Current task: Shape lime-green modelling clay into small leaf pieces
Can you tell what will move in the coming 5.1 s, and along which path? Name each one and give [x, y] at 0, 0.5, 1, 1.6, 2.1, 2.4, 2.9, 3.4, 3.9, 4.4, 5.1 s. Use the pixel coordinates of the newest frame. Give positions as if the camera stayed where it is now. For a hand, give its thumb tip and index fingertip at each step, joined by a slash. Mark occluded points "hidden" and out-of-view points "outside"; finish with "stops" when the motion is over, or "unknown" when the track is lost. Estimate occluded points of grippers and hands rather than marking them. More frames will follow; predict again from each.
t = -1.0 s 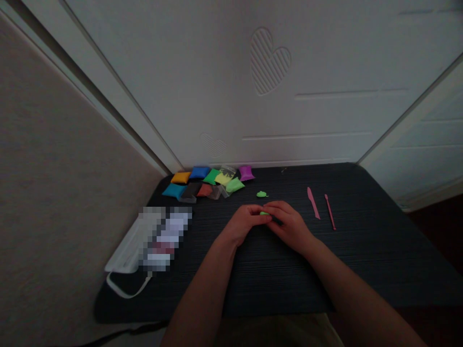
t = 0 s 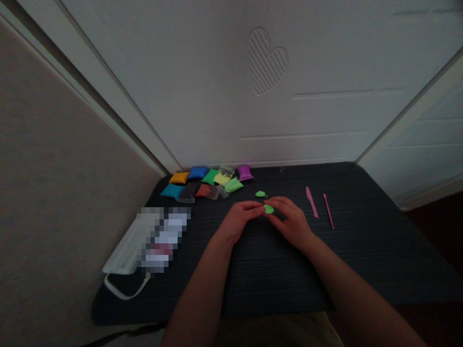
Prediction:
left hand: [265, 210]/[268, 208] [264, 207]/[268, 206] [265, 206]/[269, 208] [268, 213]/[271, 212] [268, 214]/[271, 210] [267, 214]/[268, 210] [268, 213]/[269, 210] [268, 214]/[270, 211] [269, 215]/[271, 212] [268, 215]/[270, 210] [267, 217]/[266, 220]
right hand: [269, 215]/[264, 204] [268, 216]/[264, 204] [268, 215]/[264, 203] [267, 217]/[261, 206] [267, 218]/[260, 207] [267, 218]/[260, 207] [267, 216]/[261, 207] [267, 217]/[260, 207] [267, 218]/[259, 207] [268, 217]/[260, 206] [266, 223]/[258, 212]

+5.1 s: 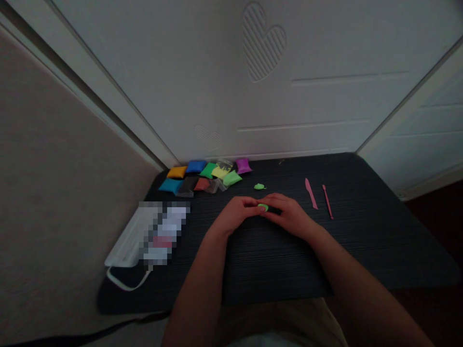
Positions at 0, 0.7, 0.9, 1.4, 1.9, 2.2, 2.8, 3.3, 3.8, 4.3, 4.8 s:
lime-green clay disc: [263, 207] [265, 205] [263, 205] [261, 204] [262, 203] [262, 203] [262, 203] [263, 203] [266, 197] stops
left hand: [266, 209]/[264, 212] [267, 207]/[268, 208] [267, 207]/[270, 206] [268, 208]/[270, 206] [269, 207]/[270, 204] [269, 207]/[271, 205] [270, 207]/[273, 204] [269, 207]/[271, 206] [262, 198]/[265, 195] [266, 200]/[267, 193] [267, 201]/[266, 192]
right hand: [264, 214]/[256, 204] [265, 212]/[256, 202] [264, 213]/[256, 202] [264, 213]/[256, 202] [265, 212]/[257, 201] [265, 212]/[256, 201] [264, 212]/[257, 202] [265, 211]/[259, 201] [268, 205]/[265, 192] [272, 200]/[269, 197] [272, 201]/[270, 197]

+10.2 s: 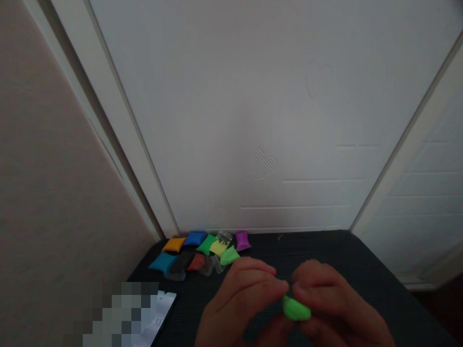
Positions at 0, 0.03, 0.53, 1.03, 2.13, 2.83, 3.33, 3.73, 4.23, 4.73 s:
lime-green clay disc: [296, 308] [296, 310] [298, 314] [305, 316] [285, 270] [289, 272] [291, 270] [294, 270] [277, 260] [281, 270]
left hand: [293, 317]/[295, 296] [294, 318]/[295, 295] [304, 338]/[303, 305] [303, 337]/[301, 307] [274, 284]/[276, 275] [281, 287]/[284, 278] [278, 279]/[284, 269] [283, 283]/[287, 275] [273, 273]/[270, 248] [282, 282]/[279, 264]
right hand: [310, 332]/[299, 306] [310, 332]/[299, 306] [310, 337]/[301, 310] [313, 336]/[307, 309] [287, 285]/[285, 277] [292, 287]/[289, 287] [295, 283]/[291, 282] [298, 284]/[295, 285] [284, 271]/[280, 266] [286, 279]/[281, 270]

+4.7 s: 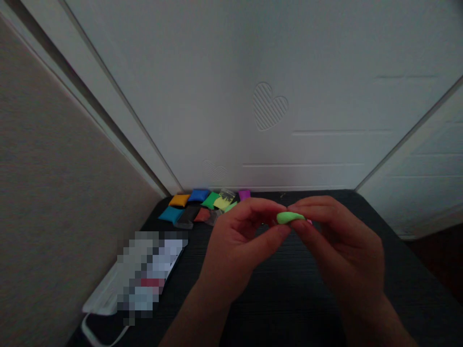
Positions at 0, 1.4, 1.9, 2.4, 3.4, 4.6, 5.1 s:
lime-green clay disc: [289, 218] [308, 255] [307, 262] [309, 243] [312, 262] [313, 275] [310, 275]
left hand: [289, 230]/[287, 212] [301, 268]/[314, 247] [299, 278]/[295, 222] [282, 263]/[293, 213] [289, 273]/[301, 237] [313, 305]/[297, 225] [311, 305]/[296, 233]
right hand: [294, 227]/[290, 218] [315, 261]/[320, 269] [316, 267]/[329, 274] [309, 254]/[315, 236] [319, 278]/[320, 260] [319, 283]/[320, 289] [326, 291]/[319, 296]

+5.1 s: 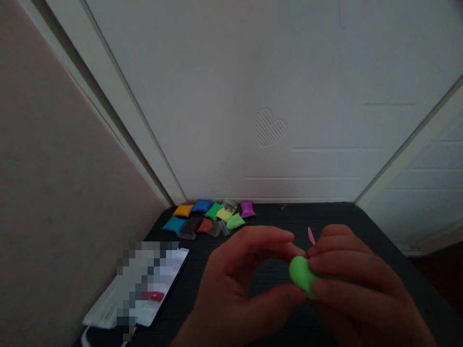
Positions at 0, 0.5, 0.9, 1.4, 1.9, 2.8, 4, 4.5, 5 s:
lime-green clay disc: [302, 276] [302, 274] [299, 271] [307, 281] [306, 264] [286, 250] [304, 257] [305, 263] [305, 260]
left hand: [303, 300]/[290, 240] [300, 296]/[291, 240] [300, 296]/[289, 239] [306, 314]/[292, 243] [299, 288]/[285, 230] [284, 253]/[274, 215] [291, 276]/[307, 263] [300, 294]/[316, 283] [305, 304]/[315, 287]
right hand: [317, 292]/[309, 293] [315, 291]/[319, 291] [316, 280]/[310, 285] [320, 276]/[316, 276] [312, 276]/[313, 238] [288, 266]/[285, 236] [308, 262]/[306, 253] [325, 269]/[317, 260] [313, 284]/[319, 265]

